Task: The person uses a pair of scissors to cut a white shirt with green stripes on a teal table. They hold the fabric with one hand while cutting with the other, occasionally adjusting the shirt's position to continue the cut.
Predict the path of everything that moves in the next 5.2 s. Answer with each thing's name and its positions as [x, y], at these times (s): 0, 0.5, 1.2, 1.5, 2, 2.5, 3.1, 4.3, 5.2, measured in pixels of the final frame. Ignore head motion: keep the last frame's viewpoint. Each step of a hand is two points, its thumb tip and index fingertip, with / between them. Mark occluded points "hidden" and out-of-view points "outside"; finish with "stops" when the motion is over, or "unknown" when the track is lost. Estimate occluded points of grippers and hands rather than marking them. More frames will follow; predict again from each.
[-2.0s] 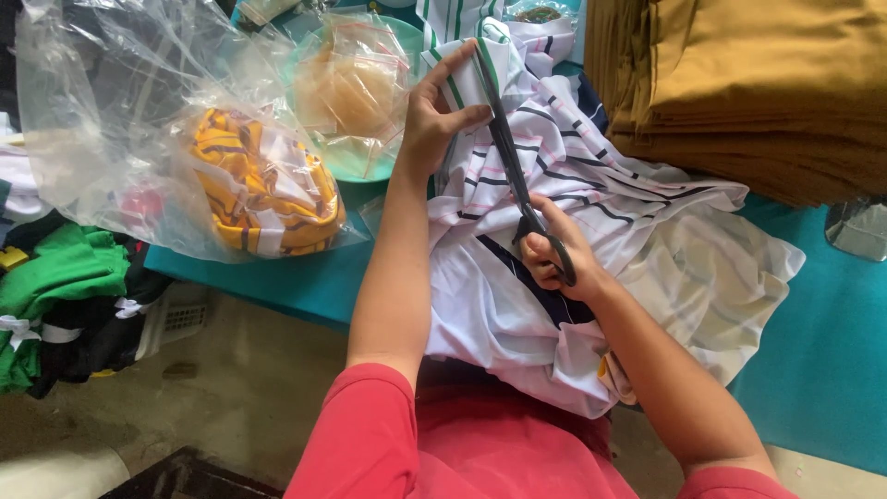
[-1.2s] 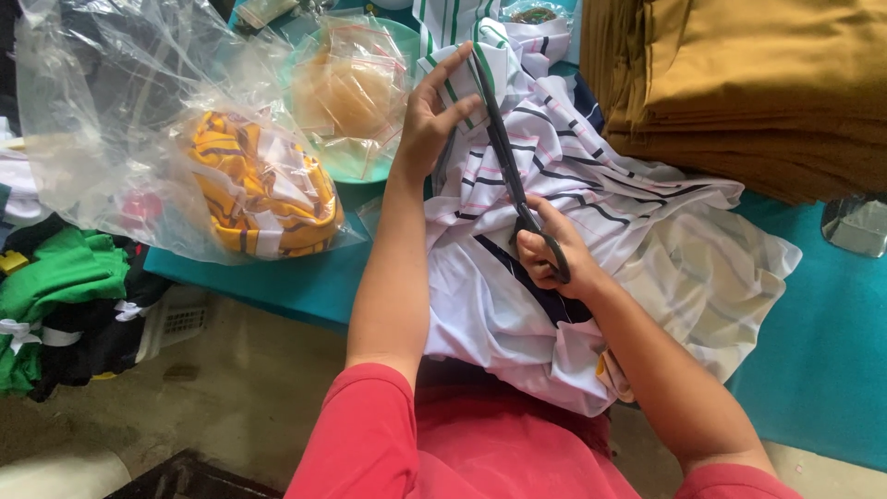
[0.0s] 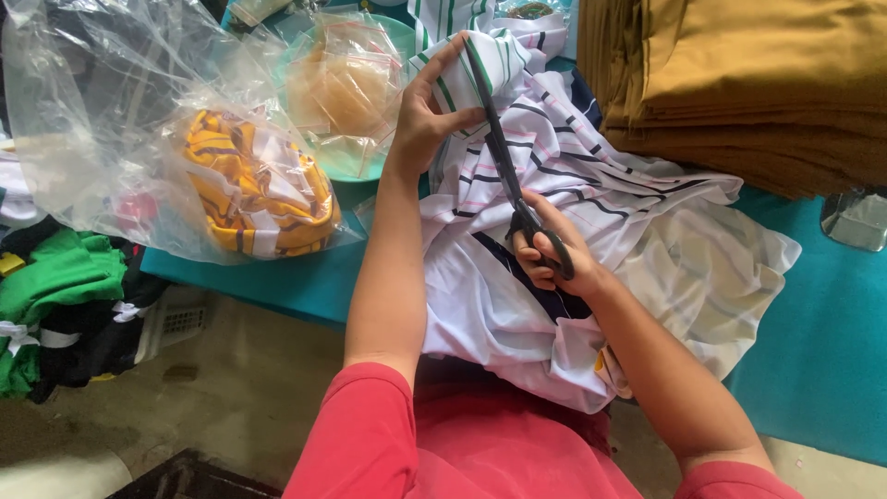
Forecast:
left hand: [487, 115]/[463, 41] [490, 119]/[461, 33] [473, 104]/[459, 45] [482, 114]/[459, 39] [479, 114]/[457, 39] [466, 91]/[456, 45] [473, 111]/[455, 40] [480, 122]/[458, 41] [473, 121]/[453, 43]
right hand: [541, 238]/[510, 191] [524, 232]/[514, 189] [533, 234]/[510, 192] [534, 233]/[511, 191] [518, 235]/[509, 190] stops

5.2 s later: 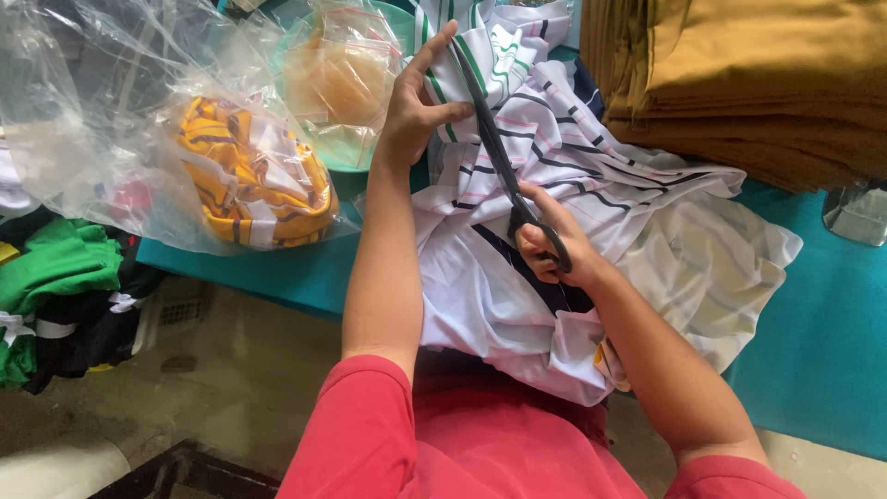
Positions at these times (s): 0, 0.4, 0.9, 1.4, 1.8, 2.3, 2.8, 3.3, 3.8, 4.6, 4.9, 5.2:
left hand: [474, 111]/[454, 30] [474, 112]/[454, 30] [459, 81]/[453, 30] [461, 94]/[451, 35] [469, 109]/[453, 30] [472, 112]/[455, 32] [469, 103]/[456, 32] [463, 83]/[449, 34] [472, 102]/[454, 33] [472, 105]/[454, 33] stops

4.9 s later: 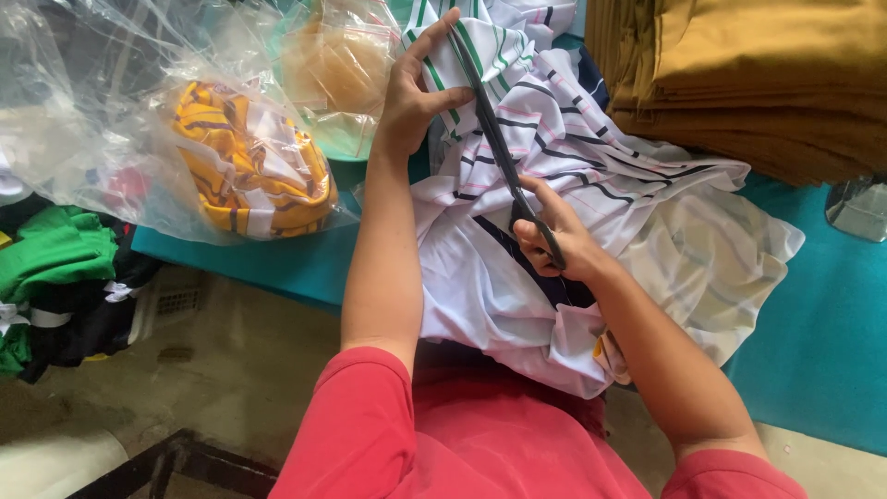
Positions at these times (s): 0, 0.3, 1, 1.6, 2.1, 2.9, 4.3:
left hand: [474, 93]/[455, 19] [479, 98]/[458, 19] [466, 75]/[456, 22] [481, 94]/[459, 17] [462, 66]/[452, 16] [479, 93]/[460, 22] [484, 92]/[461, 16]

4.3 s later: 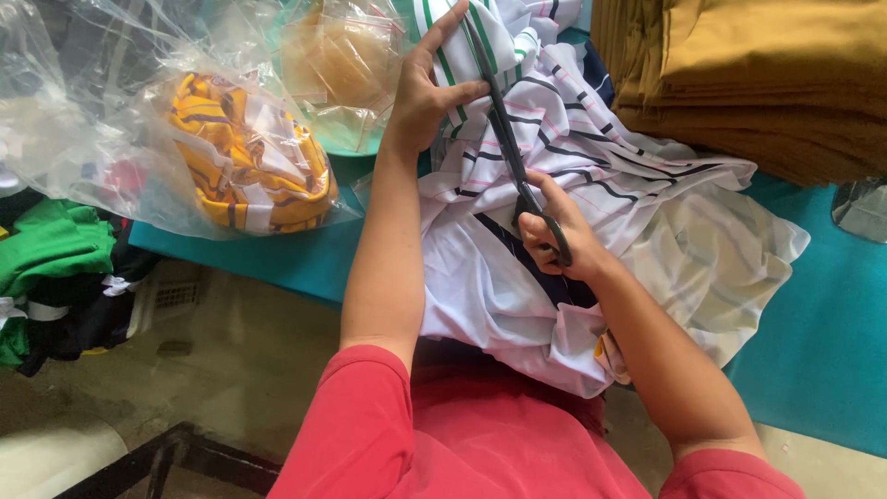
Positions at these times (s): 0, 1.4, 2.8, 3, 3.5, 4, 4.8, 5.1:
left hand: [488, 86]/[465, 8] [499, 87]/[468, 9] [479, 80]/[463, 12] [495, 90]/[470, 12] [508, 95]/[479, 12] [494, 71]/[477, 10] [482, 77]/[464, 11] [499, 81]/[469, 11]

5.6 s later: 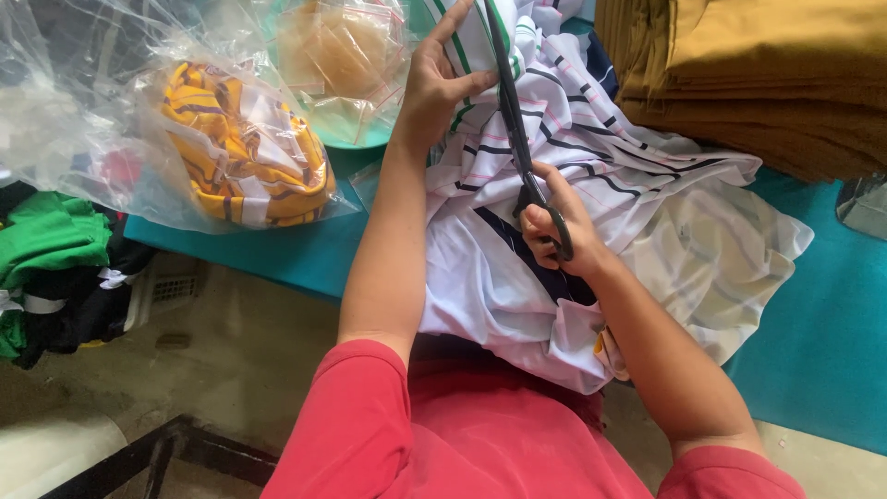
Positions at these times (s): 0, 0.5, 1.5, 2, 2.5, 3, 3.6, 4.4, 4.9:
left hand: [498, 75]/[474, 2] [491, 78]/[471, 5] [474, 46]/[465, 7] [478, 56]/[460, 4] [491, 80]/[469, 5] [492, 82]/[469, 6] [465, 46]/[457, 1] [475, 75]/[462, 5] [474, 77]/[462, 6]

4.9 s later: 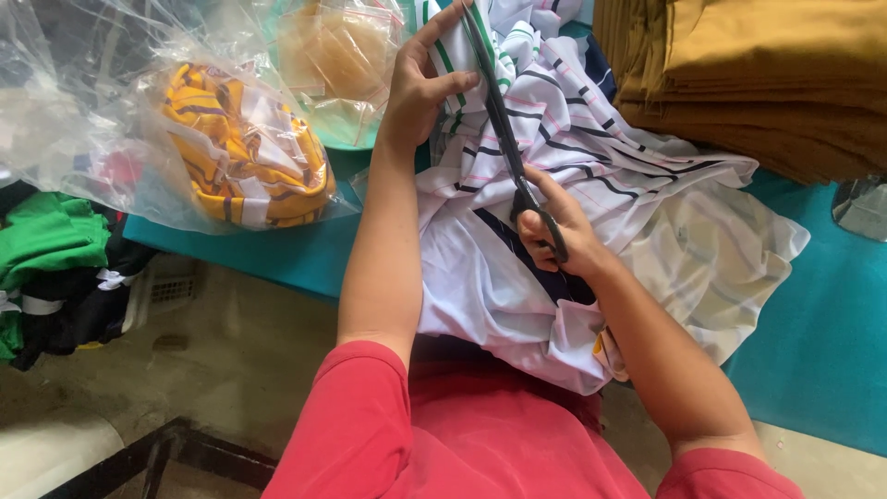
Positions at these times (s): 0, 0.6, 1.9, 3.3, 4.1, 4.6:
black scissors: [506, 137] [508, 136] [508, 137] [528, 151] [511, 157] [536, 190]
white shirt fabric with green stripes: [474, 43] [475, 43] [475, 44] [480, 42] [488, 45] [524, 38]
left hand: [474, 78]/[463, 7] [479, 80]/[461, 4] [485, 77]/[461, 6] [477, 47]/[467, 2] [475, 56]/[474, 8] [530, 60]/[541, 11]
right hand: [524, 215]/[514, 166] [524, 215]/[514, 167] [527, 215]/[514, 168] [539, 232]/[534, 167] [529, 235]/[517, 208] [540, 266]/[531, 249]

